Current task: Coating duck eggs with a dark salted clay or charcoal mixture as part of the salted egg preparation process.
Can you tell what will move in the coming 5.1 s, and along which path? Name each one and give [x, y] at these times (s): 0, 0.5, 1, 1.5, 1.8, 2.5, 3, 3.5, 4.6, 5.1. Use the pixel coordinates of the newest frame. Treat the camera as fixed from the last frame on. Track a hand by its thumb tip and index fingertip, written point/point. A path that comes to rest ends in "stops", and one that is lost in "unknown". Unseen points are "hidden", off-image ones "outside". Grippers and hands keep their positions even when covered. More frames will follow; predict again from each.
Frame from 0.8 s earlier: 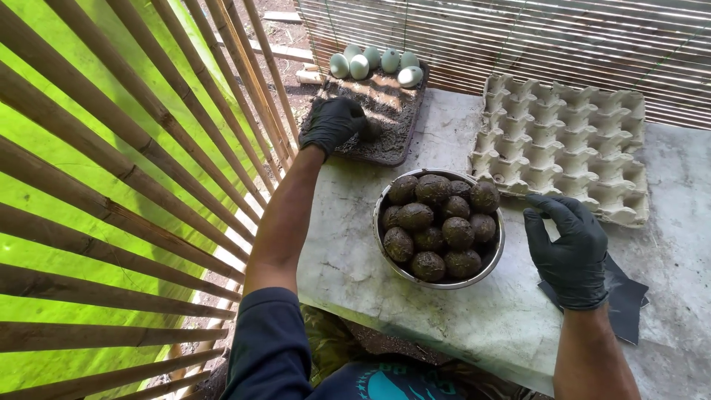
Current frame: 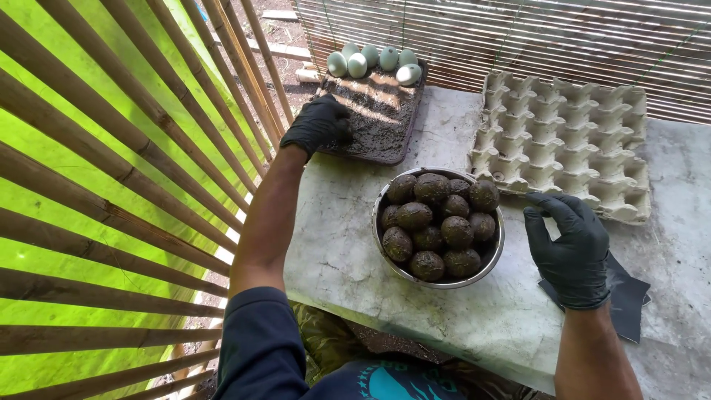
dark clay-coated duck egg: [342, 131] [341, 134] [369, 124] [374, 137] [376, 139] [376, 138] [384, 140] [381, 132] [377, 111] [381, 125]
left hand: [345, 125]/[342, 130] [325, 136]/[329, 118] [372, 114]/[376, 105] [361, 129]/[369, 124] [389, 133]/[364, 146] [376, 138]/[365, 134] [388, 146]/[375, 143] [388, 132]/[380, 130] [368, 92]/[370, 95] [380, 125]/[386, 116]

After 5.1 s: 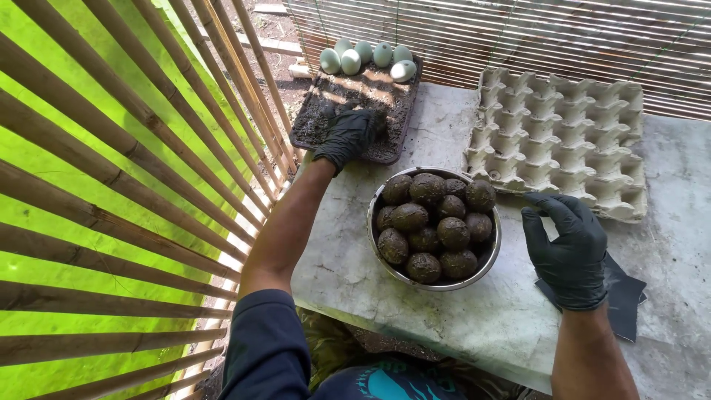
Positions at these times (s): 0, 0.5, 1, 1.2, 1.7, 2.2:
dark clay-coated duck egg: [377, 122] [380, 127] [381, 133] [381, 134] [376, 132] [379, 139]
left hand: [376, 123]/[381, 114] [376, 130]/[370, 136] [381, 137]/[378, 133] [381, 144]/[384, 126] [390, 145]/[387, 135] [350, 106]/[361, 110]

